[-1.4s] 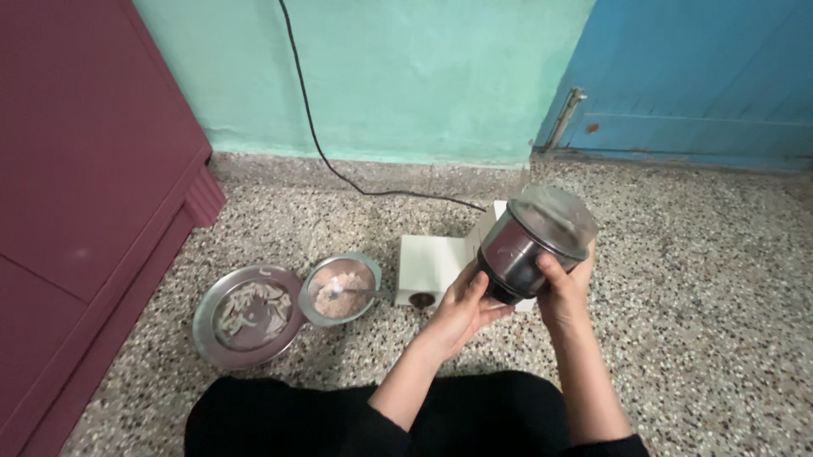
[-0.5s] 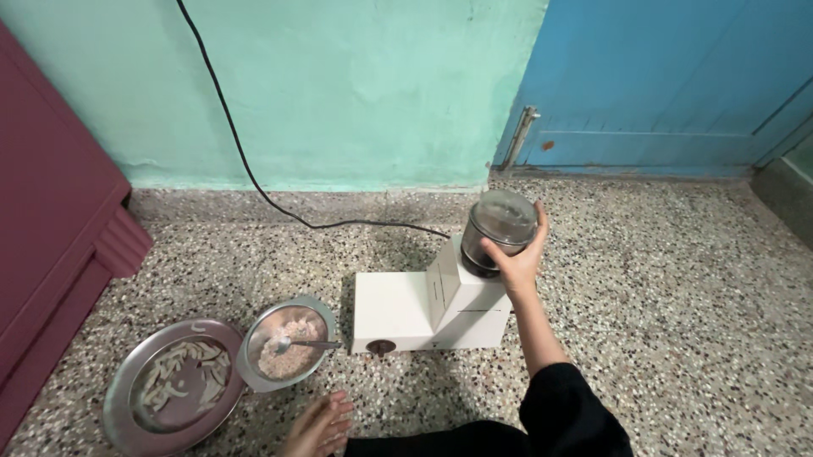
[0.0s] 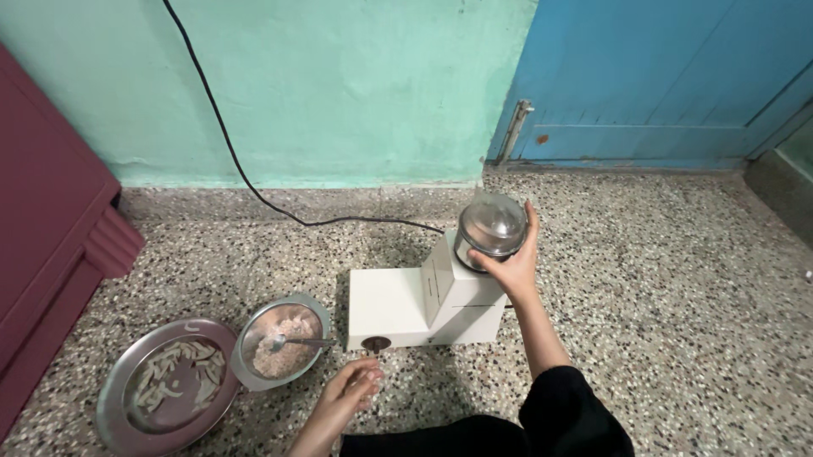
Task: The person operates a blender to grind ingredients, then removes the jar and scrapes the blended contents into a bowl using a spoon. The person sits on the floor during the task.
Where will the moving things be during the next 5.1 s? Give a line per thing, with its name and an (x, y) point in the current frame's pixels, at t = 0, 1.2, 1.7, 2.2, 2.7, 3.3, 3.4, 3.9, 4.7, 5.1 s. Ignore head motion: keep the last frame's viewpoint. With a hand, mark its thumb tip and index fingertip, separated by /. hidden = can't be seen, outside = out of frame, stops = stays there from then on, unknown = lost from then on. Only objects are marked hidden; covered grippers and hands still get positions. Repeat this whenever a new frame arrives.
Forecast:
left hand: (368, 372)/(375, 363) (470, 315)/(457, 296) (499, 279)/(461, 221) (502, 281)/(460, 226) (372, 356)/(359, 354) (384, 340)/(383, 352) (386, 342)/(382, 354) (388, 347)/(367, 356) (387, 348)/(367, 358) (401, 297)/(392, 290)
right hand: (472, 255)/(531, 205) (467, 245)/(484, 196) (471, 250)/(478, 198) (474, 257)/(472, 203) (463, 230)/(483, 188) (464, 222)/(491, 196) stops

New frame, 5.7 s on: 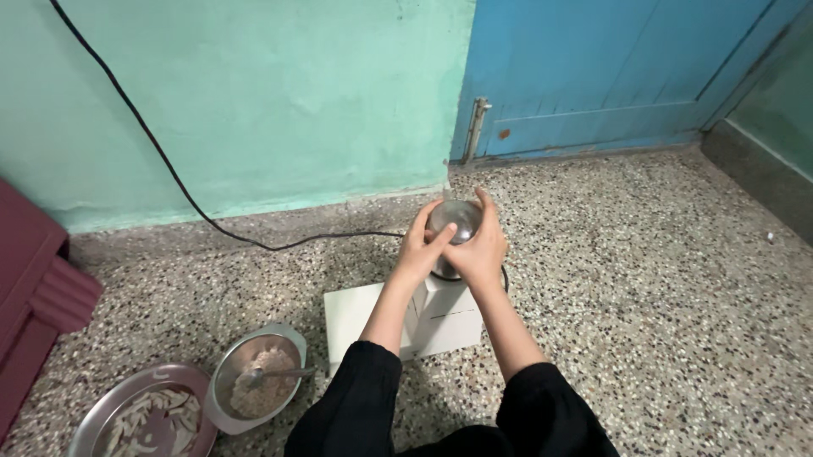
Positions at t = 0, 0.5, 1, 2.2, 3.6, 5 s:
left hand: (453, 231)/(440, 204) (455, 232)/(443, 204) (455, 231)/(444, 206) (455, 231)/(443, 205) (364, 288)/(366, 294) (366, 362)/(359, 377)
right hand: (429, 234)/(480, 190) (429, 232)/(468, 199) (429, 232)/(466, 203) (432, 231)/(466, 205) (432, 234)/(459, 203) (431, 234)/(459, 203)

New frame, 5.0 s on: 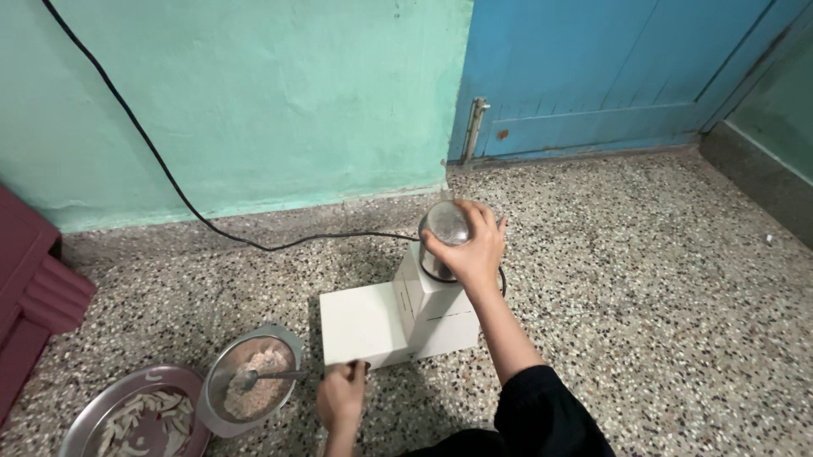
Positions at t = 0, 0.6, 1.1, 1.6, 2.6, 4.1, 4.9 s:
left hand: (362, 363)/(354, 378) (441, 220)/(439, 202) stops

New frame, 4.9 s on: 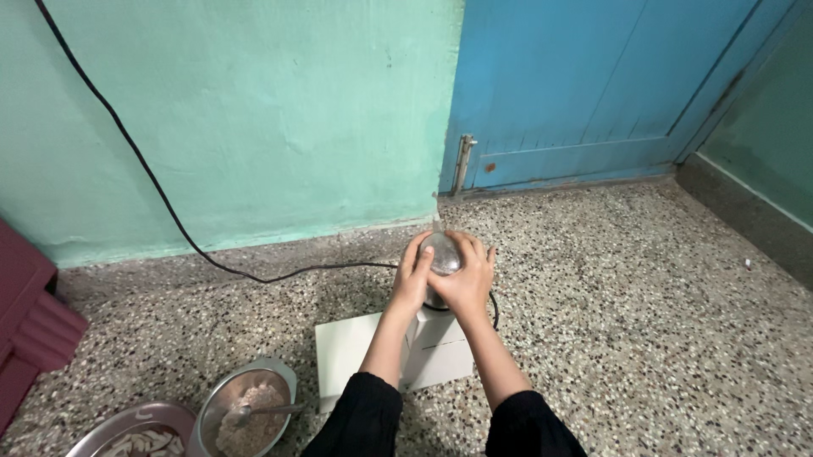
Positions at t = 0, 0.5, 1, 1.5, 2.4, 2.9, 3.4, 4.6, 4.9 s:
left hand: (429, 248)/(431, 234) (430, 248)/(432, 235) (430, 250)/(431, 234) (430, 249)/(432, 234) (430, 251)/(432, 236) (430, 251)/(432, 235) (429, 251)/(431, 236) (355, 395)/(357, 408) (353, 392)/(365, 399)

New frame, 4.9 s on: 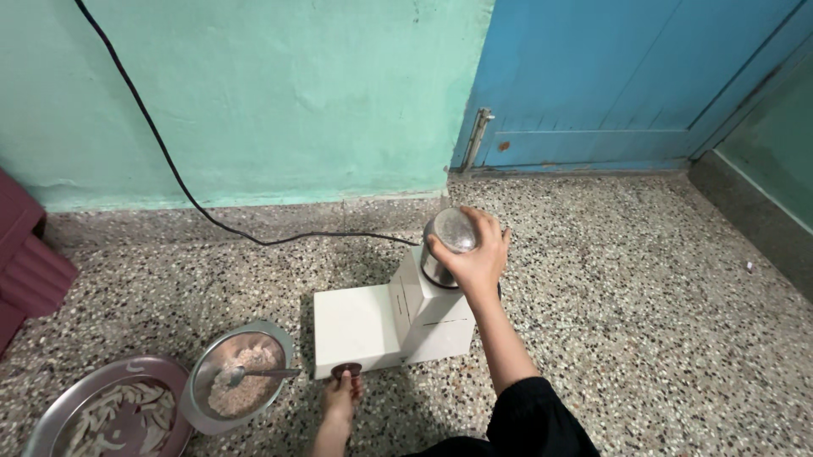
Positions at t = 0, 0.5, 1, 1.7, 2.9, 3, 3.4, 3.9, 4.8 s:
left hand: (348, 362)/(359, 370) (347, 385)/(332, 387) (350, 380)/(351, 386) (349, 383)/(348, 388) (353, 377)/(343, 387) (346, 368)/(342, 369) (445, 229)/(433, 212) (458, 223)/(453, 210) (454, 222)/(451, 210)

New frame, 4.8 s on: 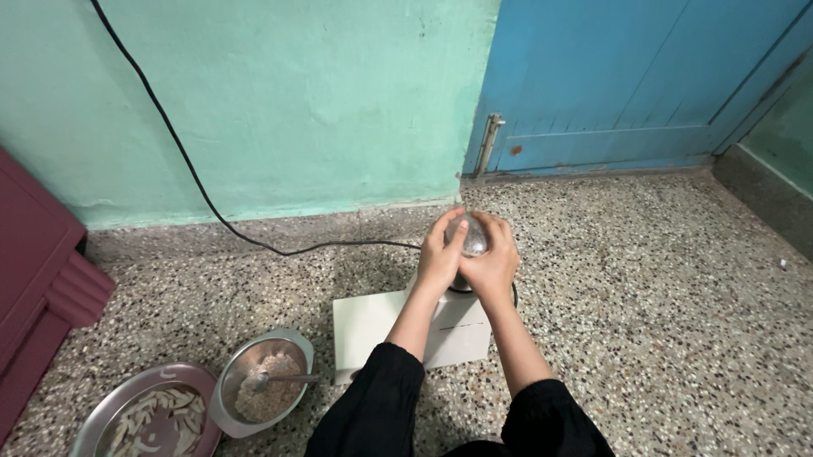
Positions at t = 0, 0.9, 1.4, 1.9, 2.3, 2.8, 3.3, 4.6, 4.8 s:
steel blender jar with clear lid: (465, 250) (464, 248) (467, 250) (469, 249) (469, 250) (465, 245) (468, 287) (324, 418) (323, 413)
left hand: (464, 224)/(462, 211) (460, 297)/(413, 243) (471, 297)/(432, 241) (471, 298)/(432, 243) (472, 298)/(435, 243) (472, 300)/(431, 241) (382, 334)/(388, 310) (311, 423)/(316, 408) (310, 421)/(314, 403)
right hand: (454, 237)/(475, 213) (448, 275)/(506, 220) (455, 273)/(496, 215) (457, 273)/(489, 216) (461, 273)/(481, 221) (457, 269)/(483, 217) (448, 330)/(490, 256) outside/(341, 381) outside/(342, 379)

